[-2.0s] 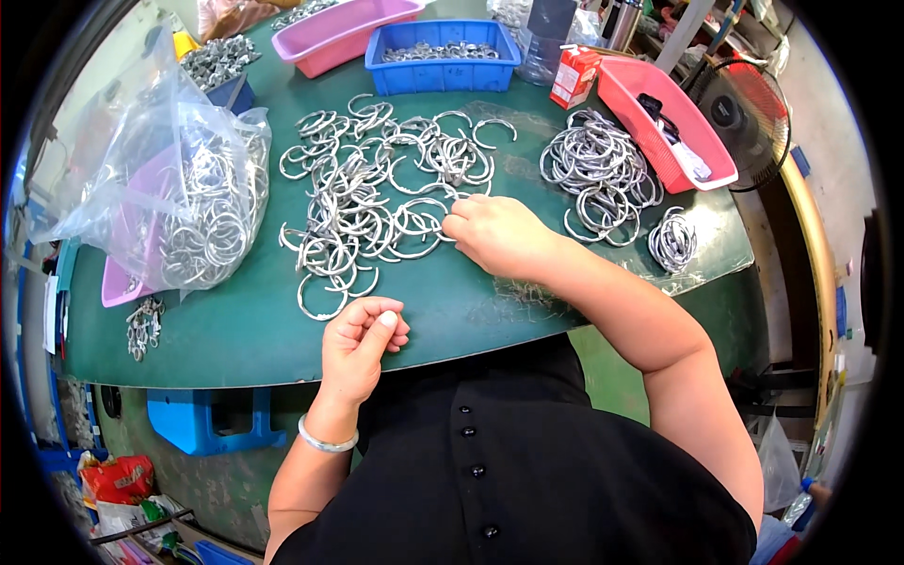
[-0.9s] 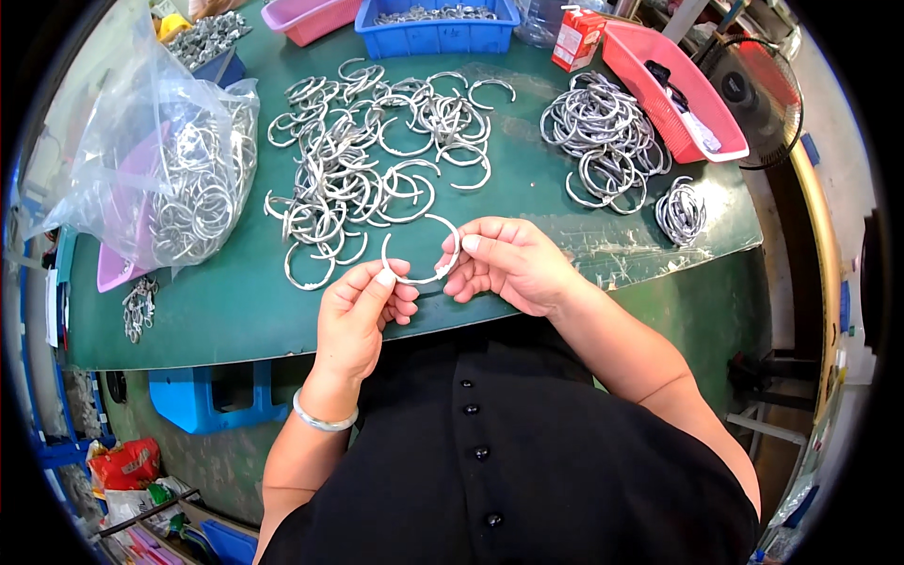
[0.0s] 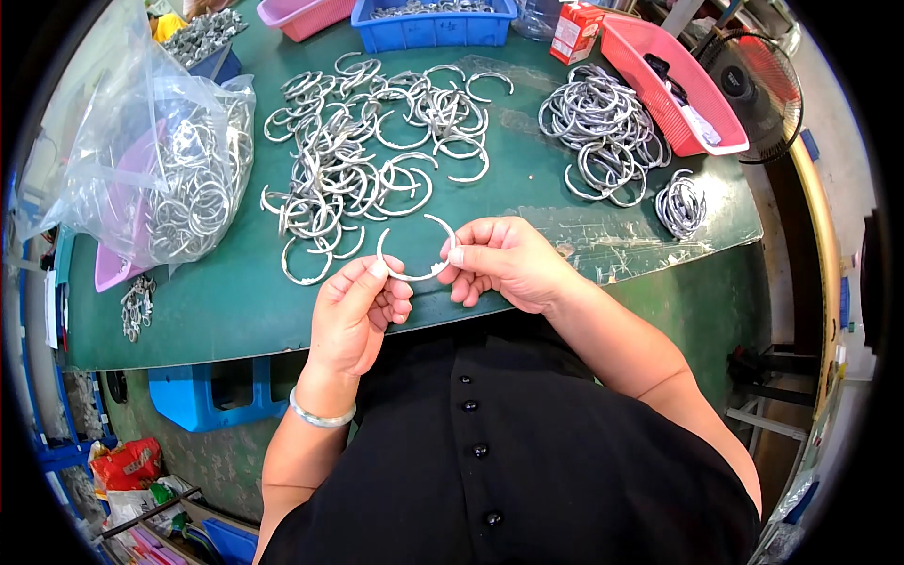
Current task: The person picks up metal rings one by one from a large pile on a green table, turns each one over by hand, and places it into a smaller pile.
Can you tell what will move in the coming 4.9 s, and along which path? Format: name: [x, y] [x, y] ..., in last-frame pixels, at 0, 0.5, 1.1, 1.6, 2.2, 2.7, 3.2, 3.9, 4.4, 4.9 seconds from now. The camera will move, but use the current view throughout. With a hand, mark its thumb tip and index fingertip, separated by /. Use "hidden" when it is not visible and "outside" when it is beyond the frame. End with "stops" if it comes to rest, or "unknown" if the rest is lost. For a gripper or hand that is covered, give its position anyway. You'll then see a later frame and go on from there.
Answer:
open silver metal ring: [417, 250] [419, 249] [394, 268] [396, 273] [437, 271] [463, 279] [476, 287] [432, 251] [433, 254] [567, 191]
left hand: [375, 262]/[396, 266] [376, 263]/[396, 255] [380, 264]/[399, 253] [373, 263]/[391, 247] [394, 291]/[397, 266] [426, 305]/[431, 286] [455, 314]/[460, 297] [410, 252]/[416, 258] [416, 259]/[422, 256] [391, 270]/[401, 266]
right hand: [455, 251]/[445, 256] [454, 257]/[446, 261] [423, 301]/[429, 291] [433, 302]/[432, 288] [459, 265]/[450, 249] [457, 263]/[444, 249] [454, 270]/[439, 262] [453, 251]/[436, 271] [453, 253]/[438, 276] [603, 197]/[591, 207]

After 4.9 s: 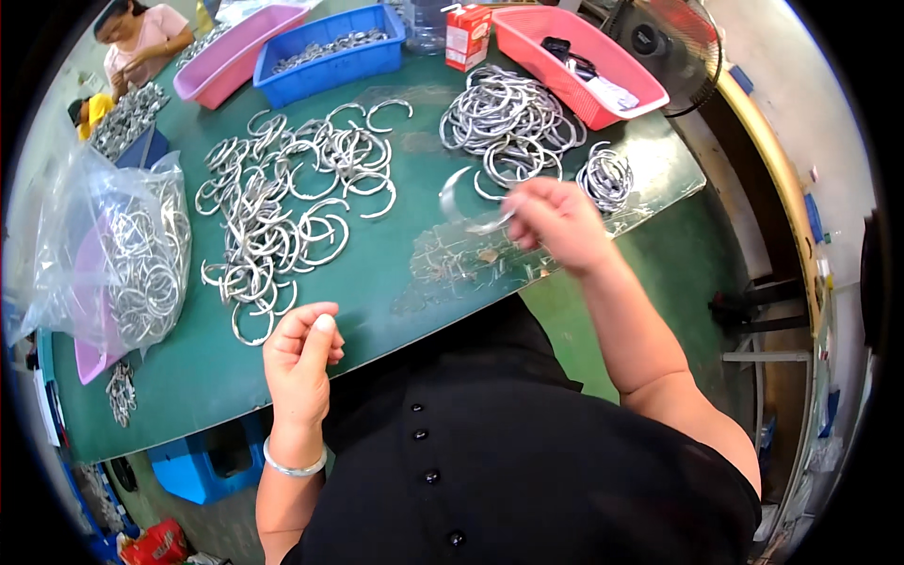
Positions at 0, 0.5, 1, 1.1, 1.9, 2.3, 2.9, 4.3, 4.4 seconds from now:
open silver metal ring: [476, 201] [593, 169] [601, 173] [600, 172] hidden hidden hidden hidden hidden
open silver metal ring: [373, 198] [373, 198] [373, 198] [373, 198] [373, 198] [373, 198] [381, 188] [337, 287] [337, 287]
left hand: [324, 317]/[333, 310] [325, 322]/[334, 318] [321, 328]/[330, 322] [321, 326]/[331, 320] [324, 326]/[333, 320] [321, 323]/[330, 317] [325, 324]/[334, 313] [305, 313]/[322, 310] [305, 313]/[322, 309]
right hand: [514, 197]/[505, 210] [622, 163]/[630, 172] [595, 181]/[594, 173] [596, 198]/[597, 188] [617, 191]/[617, 172] [423, 219]/[411, 205] [408, 182]/[406, 182] [364, 289]/[354, 270] [364, 289]/[353, 269]

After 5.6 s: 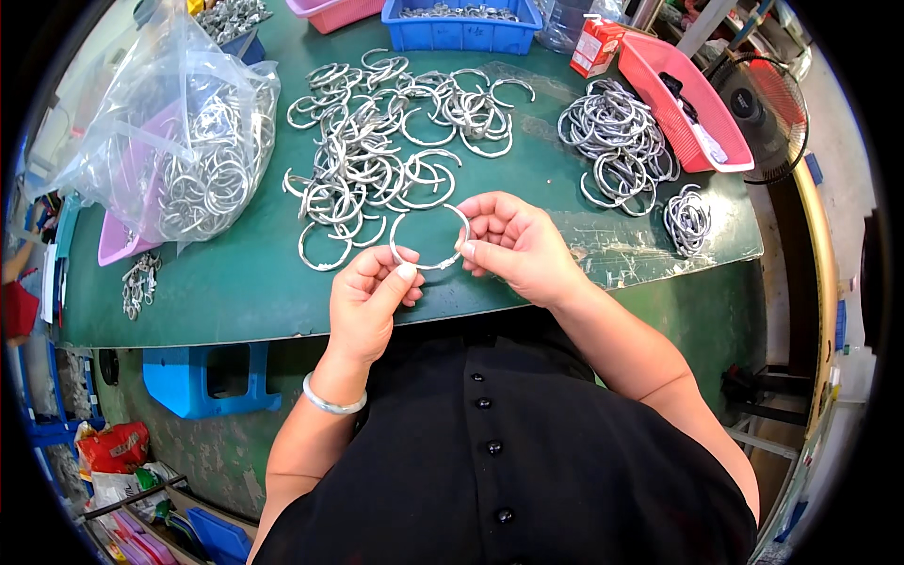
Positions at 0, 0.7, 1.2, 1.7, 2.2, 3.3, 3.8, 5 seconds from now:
open silver metal ring: [429, 237] [468, 260] [440, 250] [419, 248] [427, 242] [400, 292] [221, 265] hidden
left hand: [407, 267]/[411, 255] [433, 286]/[436, 268] [404, 267]/[408, 245] [407, 256]/[430, 248] [408, 259]/[431, 254] [400, 260]/[410, 245] [197, 233]/[205, 223] [283, 228]/[281, 212]
right hand: [467, 246]/[461, 219] [478, 253]/[474, 231] [478, 266]/[474, 235] [449, 281]/[444, 219] [459, 265]/[457, 204] [459, 334]/[450, 320] [453, 231]/[440, 211] [452, 174]/[446, 170]

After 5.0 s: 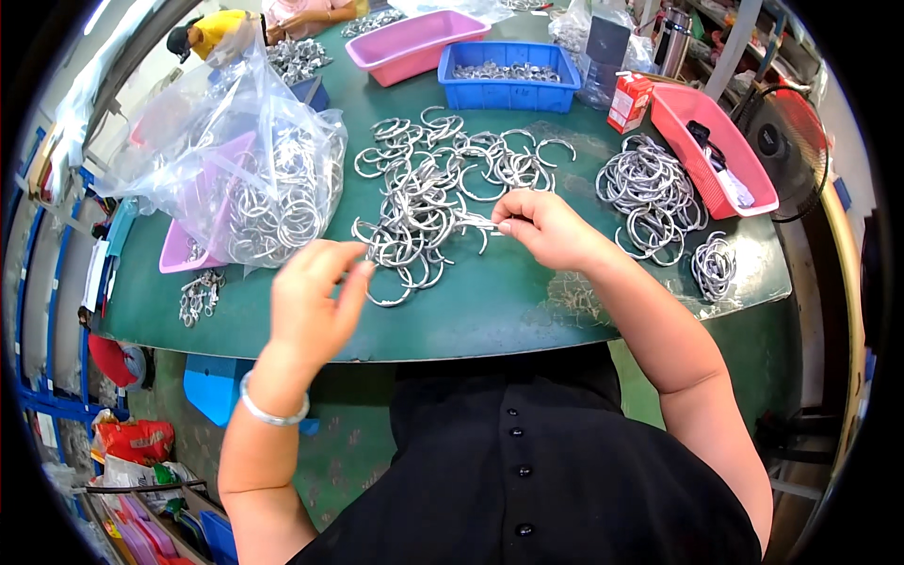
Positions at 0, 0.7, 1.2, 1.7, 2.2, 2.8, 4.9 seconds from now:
open silver metal ring: [479, 225] [491, 230] [491, 242] [488, 263] [497, 268] [632, 235] [609, 241]
left hand: [360, 263]/[359, 249] [472, 271]/[489, 270] [455, 270]/[461, 269] [446, 275]/[450, 282] [452, 280]/[459, 287] [459, 294]/[467, 295] [463, 305]/[470, 299]
right hand: [504, 227]/[499, 223] [504, 250]/[493, 250] [509, 281]/[498, 268] [526, 259]/[504, 273] [528, 270]/[512, 280] [652, 214]/[660, 213] [553, 184]/[553, 191]

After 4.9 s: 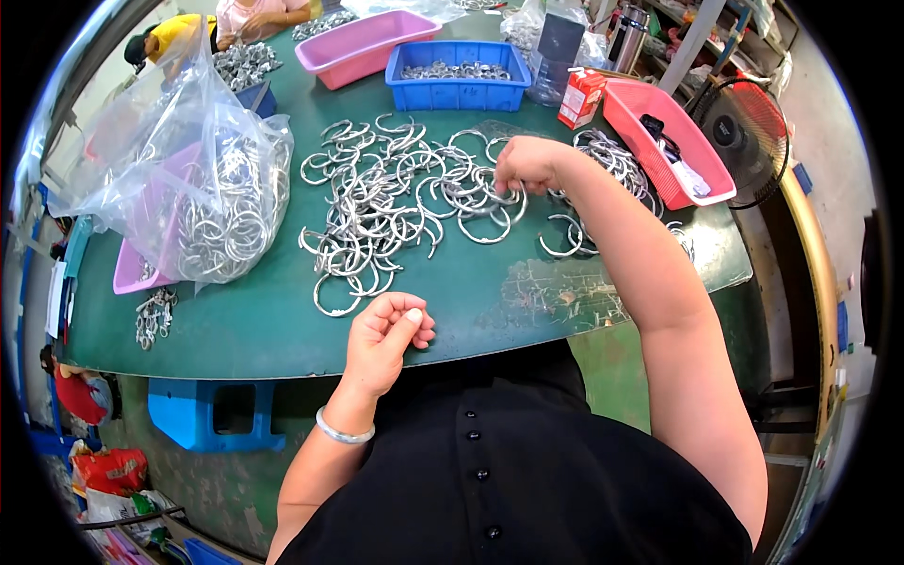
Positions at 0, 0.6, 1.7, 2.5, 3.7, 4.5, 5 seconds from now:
open silver metal ring: [484, 220] [485, 236] [419, 299] [422, 306] [428, 302] [431, 304] [441, 315]
left hand: [415, 312]/[421, 306] [413, 310]/[421, 303] [381, 301]/[405, 303] [383, 299]/[408, 305] [401, 315]/[408, 283] [418, 325]/[414, 282] [422, 349]/[419, 302]
right hand: [501, 183]/[501, 190] [486, 202]/[484, 216] [468, 269]/[452, 264] [460, 294]/[449, 288] [457, 308]/[450, 295] stops

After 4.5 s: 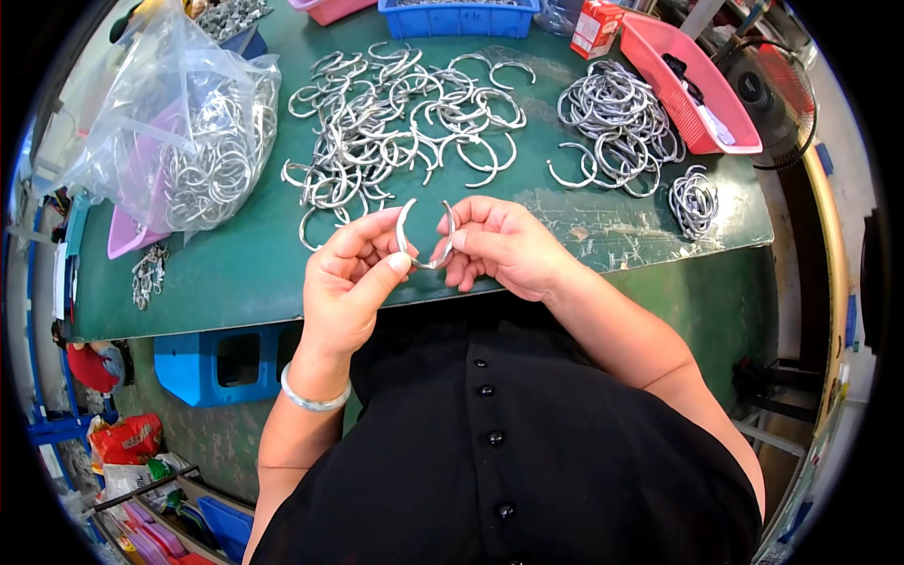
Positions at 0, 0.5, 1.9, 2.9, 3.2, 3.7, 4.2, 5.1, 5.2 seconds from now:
open silver metal ring: [425, 236] [436, 248] [423, 240] [406, 259] [420, 243] [424, 240] [407, 244] [415, 233] [415, 233]
left hand: [405, 258]/[402, 209] [411, 285]/[406, 231] [384, 259]/[384, 234] [387, 248]/[395, 227] [392, 250]/[404, 231] [391, 251]/[407, 231] [390, 257]/[414, 236] [375, 239]/[404, 230] [374, 238]/[404, 229]
right hand: [455, 235]/[445, 232] [459, 237]/[443, 227] [464, 237]/[448, 226] [445, 287]/[436, 263] [455, 245]/[436, 209] [464, 229]/[443, 205] [448, 230]/[422, 204] [452, 225]/[442, 201] [454, 225]/[442, 202]

